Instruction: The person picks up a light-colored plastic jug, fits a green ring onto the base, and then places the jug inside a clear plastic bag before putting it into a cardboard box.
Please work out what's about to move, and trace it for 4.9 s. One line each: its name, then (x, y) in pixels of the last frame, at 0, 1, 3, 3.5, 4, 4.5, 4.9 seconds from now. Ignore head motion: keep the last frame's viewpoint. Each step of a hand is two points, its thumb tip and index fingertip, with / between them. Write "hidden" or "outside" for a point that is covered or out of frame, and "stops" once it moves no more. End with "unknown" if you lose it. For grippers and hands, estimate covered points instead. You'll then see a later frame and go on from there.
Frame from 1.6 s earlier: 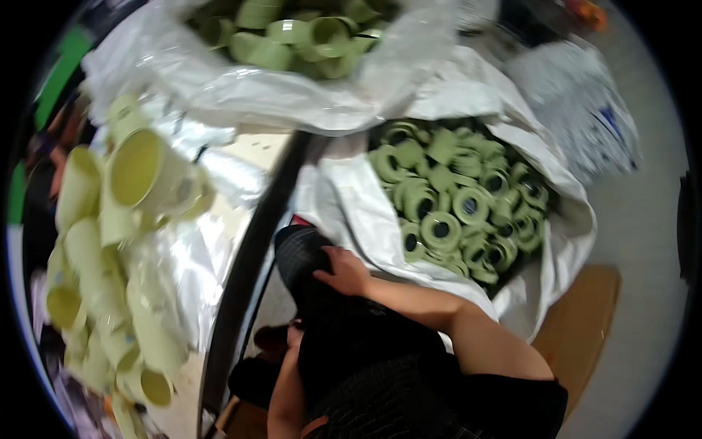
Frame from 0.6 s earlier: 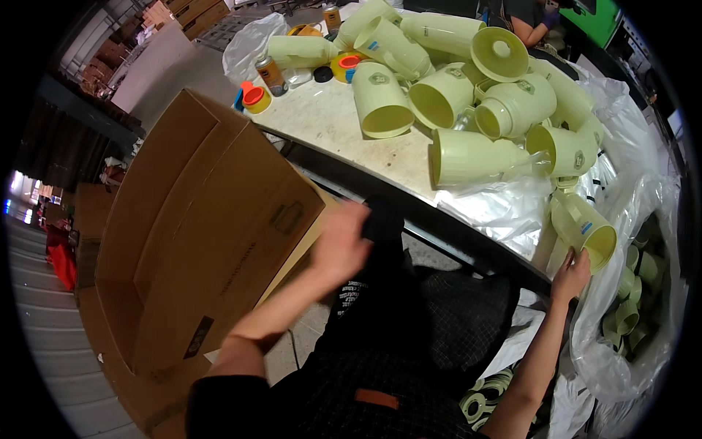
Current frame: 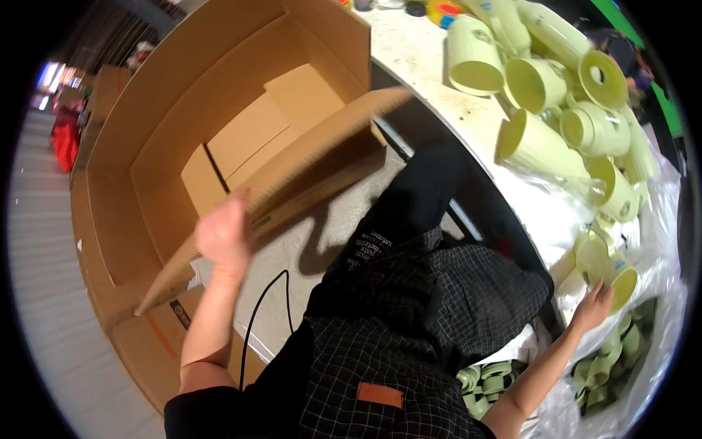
open cardboard box: (236, 148) (260, 128) (435, 113) stops
pale green plastic jug: (605, 269) (597, 285) (518, 259) (518, 259) (518, 259) (498, 264) (482, 273)
pale green plastic jug: (543, 151) (543, 151) (544, 181) (523, 191) (514, 175) (638, 180) (608, 250)
left hand: (236, 215)/(245, 191) (312, 179)/(299, 155) (522, 158)/(524, 144) (505, 162)/(507, 152) (493, 147)/(492, 134) (625, 193)/(628, 166) (487, 195)/(484, 212)
right hand: (601, 280)/(607, 283) (588, 308)/(592, 308) (594, 280)/(595, 280) (569, 223)/(570, 216) (553, 249)/(564, 237) (468, 313)/(521, 284) (472, 333)/(516, 303)

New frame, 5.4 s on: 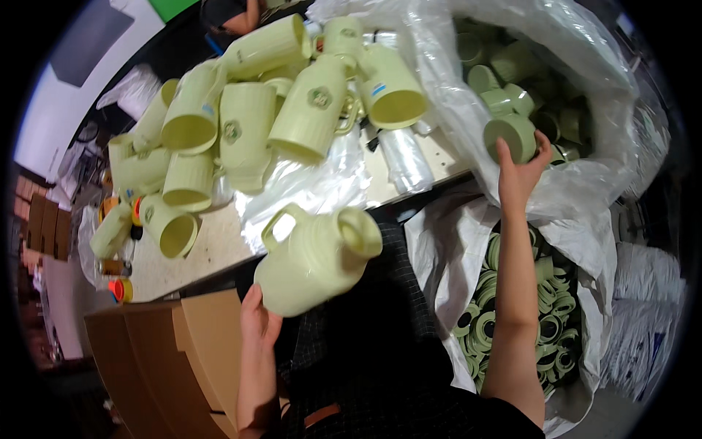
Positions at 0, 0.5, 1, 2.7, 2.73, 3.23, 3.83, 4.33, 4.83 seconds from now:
pale green plastic jug: (314, 261) (309, 289) (277, 298) (327, 302) (336, 304) (326, 303) (356, 314) (344, 330) (346, 329)
green cup-shaped cap: (510, 138) (371, 280) (353, 322) hidden hidden hidden (316, 359) hidden hidden
green base ring: hidden hidden hidden (458, 324) (458, 324) (454, 322) (465, 264) (380, 301) (383, 299)
left hand: (256, 283)/(269, 270) (260, 285)/(271, 276) (186, 295)/(205, 280) (299, 329)/(287, 303) (306, 329)/(294, 304) (301, 326)/(291, 303) (317, 329)/(320, 305) (326, 326)/(329, 306) (332, 331)/(330, 307)
right hand: (502, 140)/(530, 132) (388, 285)/(377, 237) (358, 290)/(329, 303) (461, 325)/(460, 307) (457, 330)/(457, 314) (447, 335)/(460, 325) (456, 288)/(465, 265) (387, 349)/(377, 306) (387, 345)/(382, 298)

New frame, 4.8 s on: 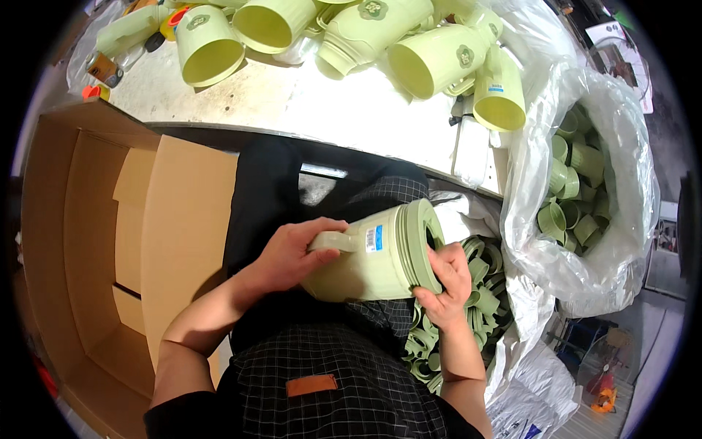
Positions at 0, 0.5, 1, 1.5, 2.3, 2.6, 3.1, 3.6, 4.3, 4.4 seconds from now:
pale green plastic jug: (358, 258) (369, 250) (362, 257) (368, 240) (369, 247) (317, 198) (135, 373) hidden hidden hidden
pale green plastic jug: (439, 59) (439, 59) (439, 59) (439, 59) (439, 59) (439, 59) (439, 59) (434, 55) (327, 141) (331, 150)
green cup-shaped cap: hidden hidden hidden hidden hidden hidden hidden hidden (516, 197) (475, 192)
green base ring: (422, 246) (421, 232) (421, 252) (416, 241) (412, 228) (340, 154) hidden hidden hidden hidden
clear plastic bag: hidden hidden hidden (395, 111) (408, 193) (339, 157) (136, 370) hidden hidden hidden
left hand: (341, 253)/(345, 227) (343, 273)/(344, 234) (333, 223)/(341, 212) (394, 122)/(396, 134) (374, 232)/(385, 202) (273, 265)/(260, 239) (136, 324)/(136, 320) (138, 275)/(127, 248) (251, 144)/(260, 131) (259, 151)/(270, 140)
right hand: (408, 293)/(423, 244) (416, 261)/(420, 225) (429, 208)/(404, 199) (417, 170)/(414, 172) (417, 260)/(418, 251) (318, 278)/(326, 239) (282, 276)/(262, 235) (429, 93)/(443, 69) (514, 204)/(527, 198) (498, 199)/(484, 182)

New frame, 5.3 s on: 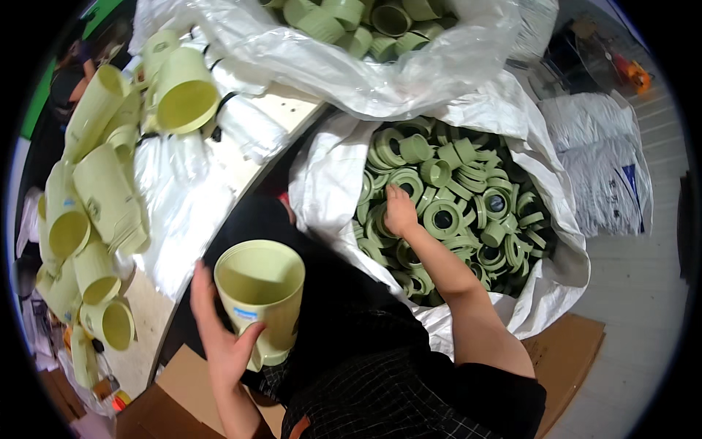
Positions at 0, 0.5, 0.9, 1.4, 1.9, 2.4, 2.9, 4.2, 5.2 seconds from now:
pale green plastic jug: (261, 299) (269, 299) (264, 316) (263, 325) (268, 315) (275, 305) (273, 317) (241, 312) outside
green cup-shaped cap: (262, 288) (263, 362) hidden hidden hidden hidden hidden hidden outside
green base ring: (404, 187) (378, 225) (271, 271) (266, 290) (280, 265) (288, 272) (271, 284) (223, 261) hidden
clear plastic bag: hidden hidden hidden hidden hidden (188, 207) (186, 214) (217, 276) outside
left hand: (260, 322)/(212, 277) (243, 339)/(232, 315) (256, 342)/(239, 316) (282, 351)/(241, 322) (238, 316)/(232, 309) (202, 230)/(201, 225) (179, 229)/(181, 234) (260, 368)/(232, 363) outside
right hand: (386, 210)/(386, 190) (378, 231)/(387, 219) (295, 322)/(260, 287) (270, 330)/(248, 291) (261, 271)/(250, 247) (239, 256)/(233, 254) (215, 270)/(229, 261) (304, 342)/(285, 310) (164, 296)/(148, 286)

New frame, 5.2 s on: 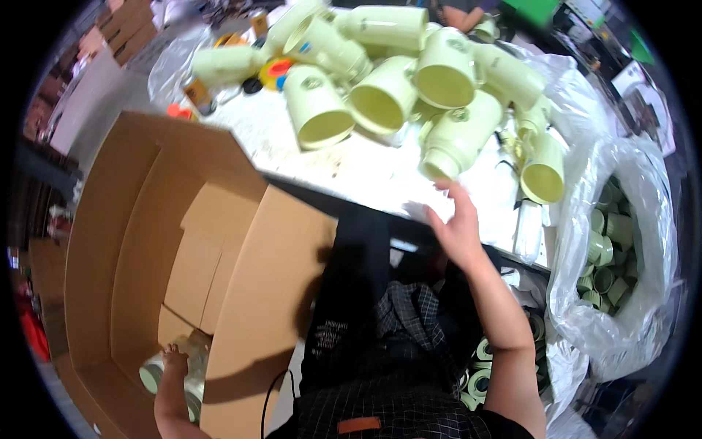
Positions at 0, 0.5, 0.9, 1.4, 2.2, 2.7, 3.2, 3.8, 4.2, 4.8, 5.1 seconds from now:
pale green plastic jug: (445, 68) (425, 129) (339, 163) (461, 234) (471, 268) (450, 302) (456, 306) (454, 323) (455, 321) (469, 314) (469, 318)
green cup-shaped cap: hidden hidden hidden (618, 255) (468, 296) hidden hidden hidden (362, 336) (352, 337) (351, 334)
green base ring: hidden hidden hidden hidden hidden (495, 346) (499, 354) (495, 311) (501, 303) (503, 309) (500, 315)
left hand: (183, 363)/(187, 351) (394, 207)/(408, 180) (300, 201)/(296, 180) (414, 221)/(423, 214) (401, 242)/(404, 220) (467, 267)/(456, 246) (432, 310)/(435, 285) (428, 335)/(435, 301) (427, 346)/(431, 312) (456, 223)/(451, 222) (458, 205)/(456, 211)
right hand: (431, 209)/(438, 192) (460, 151)/(465, 128) (571, 374)/(584, 366) (595, 255)/(604, 246) (532, 321)/(530, 289) (482, 338)/(493, 343) (506, 353)/(506, 350) (483, 340)/(491, 308) (491, 321)/(495, 296) (494, 309)/(495, 279) (496, 286)/(491, 279)

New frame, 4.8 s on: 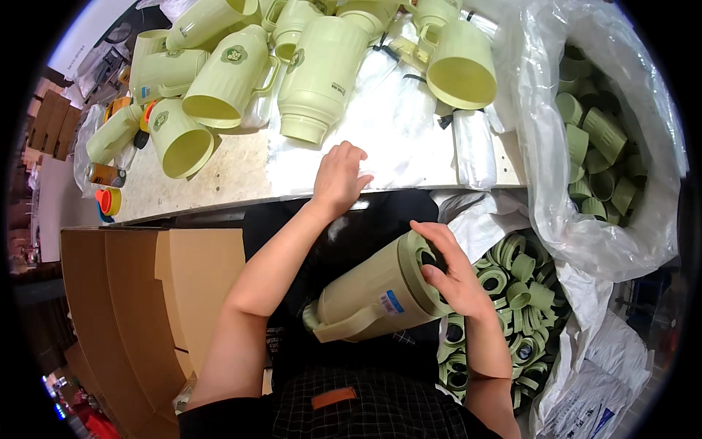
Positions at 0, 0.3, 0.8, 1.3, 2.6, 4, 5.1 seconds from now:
pale green plastic jug: (178, 411) (178, 411) (178, 411) (178, 411) (173, 385) stops
pale green plastic jug: (371, 294) (382, 293) (379, 299) (365, 286) (206, 416) stops
green cup-shaped cap: (178, 419) (178, 419) (178, 419) (178, 419) (165, 396) (161, 403) (161, 403)
green cup-shaped cap: (314, 317) (311, 315) hidden hidden (207, 424) stops
green base ring: (426, 273) (432, 276) (424, 273) (398, 257) hidden hidden hidden
clear plastic bag: (178, 408) (178, 408) (178, 408) (178, 408) (174, 383) stops
clear plastic bag: (351, 148) (358, 141) (407, 179) (386, 246) (205, 412) stops
left hand: (365, 162)/(361, 163) (355, 144)/(359, 149) (399, 201)/(404, 213) (359, 323)/(354, 293) (184, 374)/(183, 371) (277, 385)/(281, 375) (292, 411)/(293, 411)
right hand: (420, 271)/(417, 226) (425, 234)/(420, 223) (426, 212)/(424, 204) (426, 290)/(423, 274) (332, 321)/(325, 299) (436, 263)/(436, 260) (463, 318)/(463, 318)

